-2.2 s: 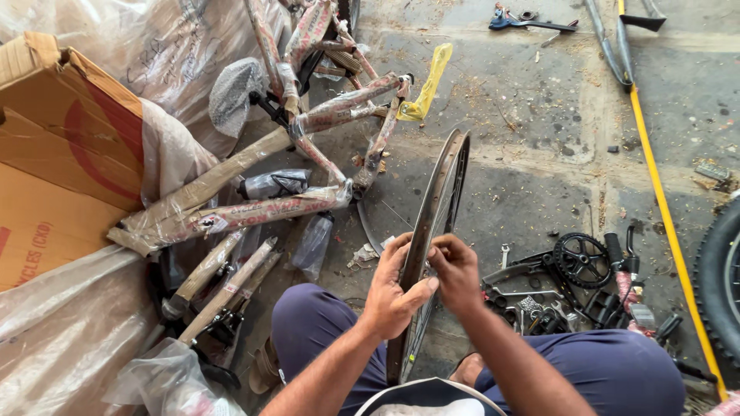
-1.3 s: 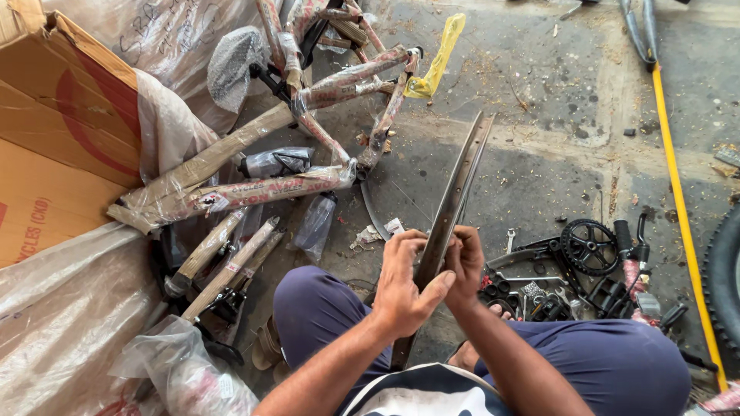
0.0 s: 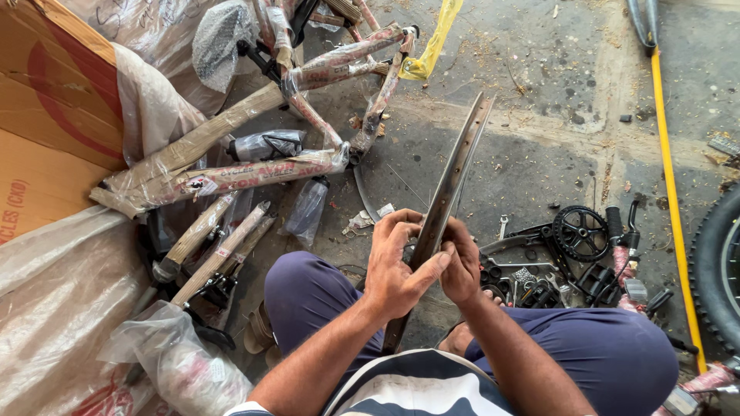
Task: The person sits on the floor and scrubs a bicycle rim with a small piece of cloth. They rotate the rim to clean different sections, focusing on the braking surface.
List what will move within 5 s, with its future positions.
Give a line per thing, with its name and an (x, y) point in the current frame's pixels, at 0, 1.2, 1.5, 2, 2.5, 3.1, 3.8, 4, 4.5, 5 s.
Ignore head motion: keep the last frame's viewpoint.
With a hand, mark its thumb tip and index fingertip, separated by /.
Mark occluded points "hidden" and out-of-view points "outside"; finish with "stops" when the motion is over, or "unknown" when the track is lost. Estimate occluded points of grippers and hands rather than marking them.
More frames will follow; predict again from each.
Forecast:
left hand: (443, 260)/(427, 235) (441, 262)/(432, 221) (437, 257)/(418, 235) (439, 258)/(424, 235) (446, 263)/(436, 216) (436, 260)/(417, 221) (436, 257)/(425, 235) (435, 258)/(422, 247) (438, 256)/(423, 223) (440, 263)/(430, 248)
right hand: (447, 244)/(436, 225) (451, 229)/(439, 230) (435, 246)/(434, 218) (438, 248)/(440, 220) (452, 224)/(441, 224) (446, 231)/(443, 221) (437, 254)/(439, 219) (433, 241)/(426, 222) (447, 235)/(433, 223) (432, 251)/(429, 225)

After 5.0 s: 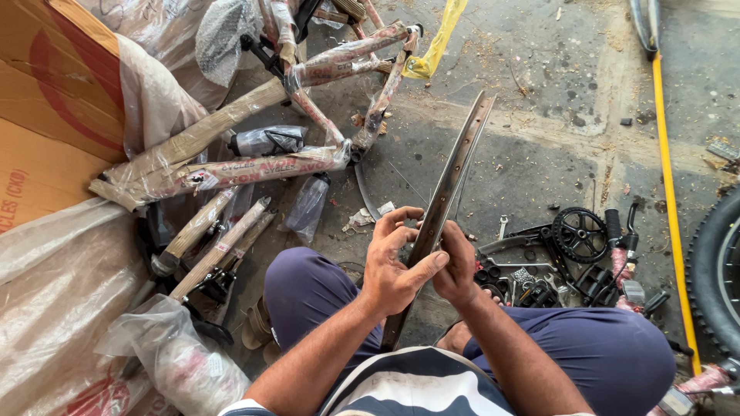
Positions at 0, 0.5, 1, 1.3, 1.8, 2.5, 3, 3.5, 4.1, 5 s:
bicycle wheel rim with spokes: (437, 220) (446, 221) (437, 220) (434, 219) (432, 219) (433, 219) (430, 218) (429, 219) (417, 219) (425, 220)
left hand: (442, 261)/(433, 246) (452, 267)/(441, 213) (442, 256)/(428, 235) (440, 255)/(421, 215) (434, 251)/(420, 224) (438, 256)/(418, 221) (433, 252)/(420, 229) (396, 227)/(409, 215) (406, 212)/(427, 212) (400, 208)/(436, 220)
right hand: (434, 249)/(431, 223) (454, 221)/(452, 218) (435, 243)/(443, 216) (445, 232)/(444, 220) (439, 244)/(436, 216) (443, 231)/(444, 221) (428, 246)/(439, 214) (418, 236)/(428, 207) (399, 238)/(414, 215) (431, 248)/(424, 225)

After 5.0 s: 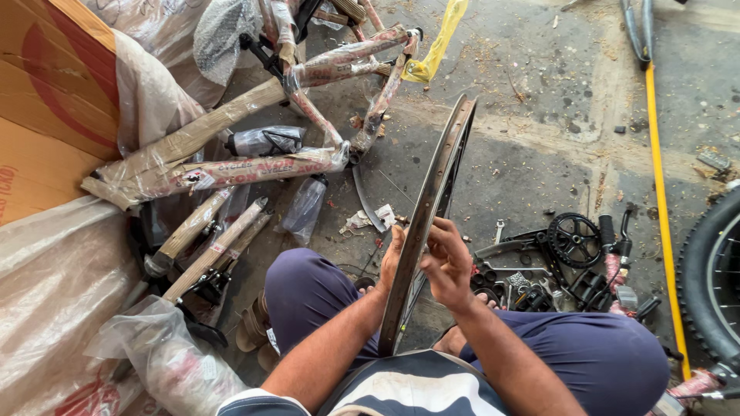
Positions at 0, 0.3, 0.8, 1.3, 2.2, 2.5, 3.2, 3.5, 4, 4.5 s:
left hand: (400, 212)/(437, 225) (398, 218)/(428, 215) (397, 212)/(431, 228) (396, 210)/(431, 209) (407, 223)/(428, 214) (408, 222)/(429, 216) (418, 251)/(425, 228) (416, 248)/(422, 229) (408, 246)/(421, 222) (409, 247)/(419, 221)
right hand: (432, 253)/(425, 229) (421, 232)/(406, 223) (427, 238)/(424, 216) (423, 230)/(406, 215) (423, 256)/(418, 225) (418, 246)/(410, 228) (413, 251)/(418, 220) (426, 231)/(413, 215) (427, 225)/(425, 211) (426, 231)/(419, 209)

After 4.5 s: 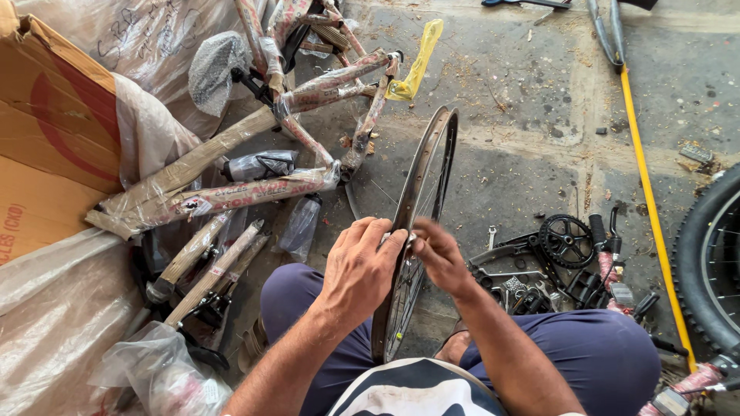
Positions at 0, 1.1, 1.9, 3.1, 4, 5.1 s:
bicycle wheel rim with spokes: (414, 235) (412, 234) (414, 229) (417, 208) (418, 213) (417, 216)
small silver spoke key: (412, 237) (411, 237) hidden (429, 210) (437, 194) hidden
left hand: (394, 253)/(401, 227) (399, 241)/(394, 238) (381, 228)/(373, 224) (398, 264)/(391, 190) (403, 259)/(400, 185) (414, 245)/(398, 178)
right hand: (412, 238)/(403, 217) (413, 231)/(402, 218) (417, 249)/(423, 234) (432, 217)/(437, 211) (429, 207)/(440, 201) (424, 204)/(414, 189)

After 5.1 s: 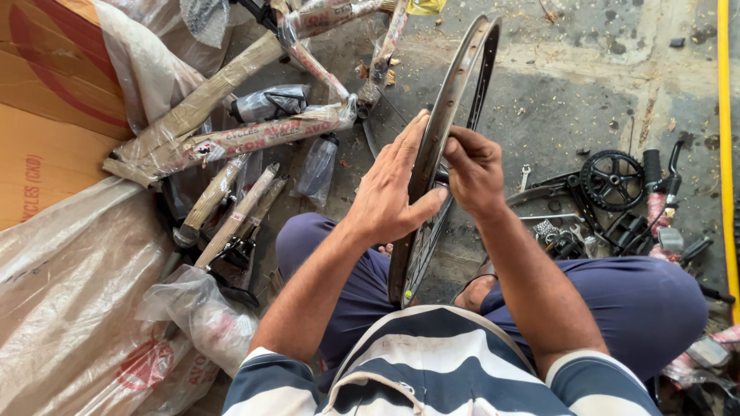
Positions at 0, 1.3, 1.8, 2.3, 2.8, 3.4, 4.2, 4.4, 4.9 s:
bicycle wheel rim with spokes: (441, 162) (451, 172) (453, 173) (450, 173) (457, 173) (441, 182) (443, 182) (446, 184) (452, 181)
left hand: (436, 196)/(419, 117) (451, 161)/(450, 134) (472, 151)/(450, 139) (477, 156)/(459, 135) (468, 168)/(465, 131) (466, 157)/(456, 136) (467, 157)/(450, 133) (461, 167)/(460, 143) (468, 154)/(458, 139)
right hand: (449, 146)/(438, 129) (478, 129)/(443, 133) (481, 135)/(452, 137) (447, 164)/(445, 154) (469, 137)/(452, 141) (462, 131)/(437, 133) (470, 136)/(449, 134) (457, 140)/(439, 144) (488, 137)/(460, 142)

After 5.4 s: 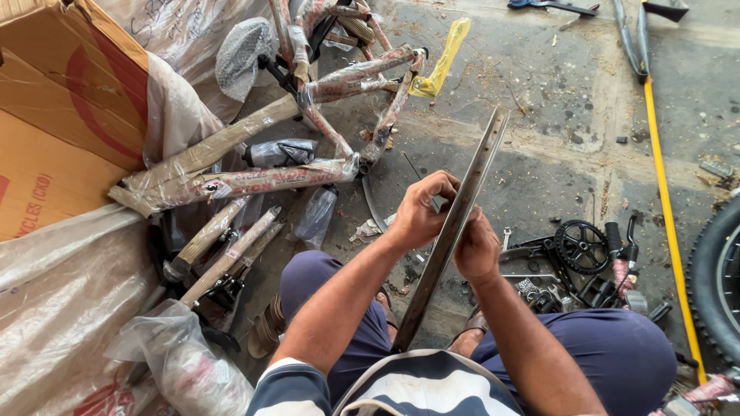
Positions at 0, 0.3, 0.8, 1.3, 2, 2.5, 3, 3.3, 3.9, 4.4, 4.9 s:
bicycle wheel rim with spokes: (453, 229) (456, 228) (451, 227) (452, 223) (449, 221) (446, 218) (452, 218) stops
left hand: (475, 211)/(465, 195) (468, 208)/(467, 190) (471, 210)/(462, 189) (452, 212)/(449, 189) (458, 227)/(452, 191) (456, 224)/(449, 189) (461, 228)/(455, 192) (461, 226)/(457, 190) (462, 221)/(454, 187) (462, 225)/(456, 188) (462, 225)/(441, 172)
right hand: (476, 206)/(449, 203) (477, 194)/(455, 194) (470, 206)/(454, 196) (466, 194)/(455, 182) (466, 202)/(453, 194) (452, 211)/(446, 192) (452, 224)/(457, 191) (465, 207)/(462, 194) (457, 207)/(450, 191) (465, 204)/(460, 192) (454, 210)/(445, 191)

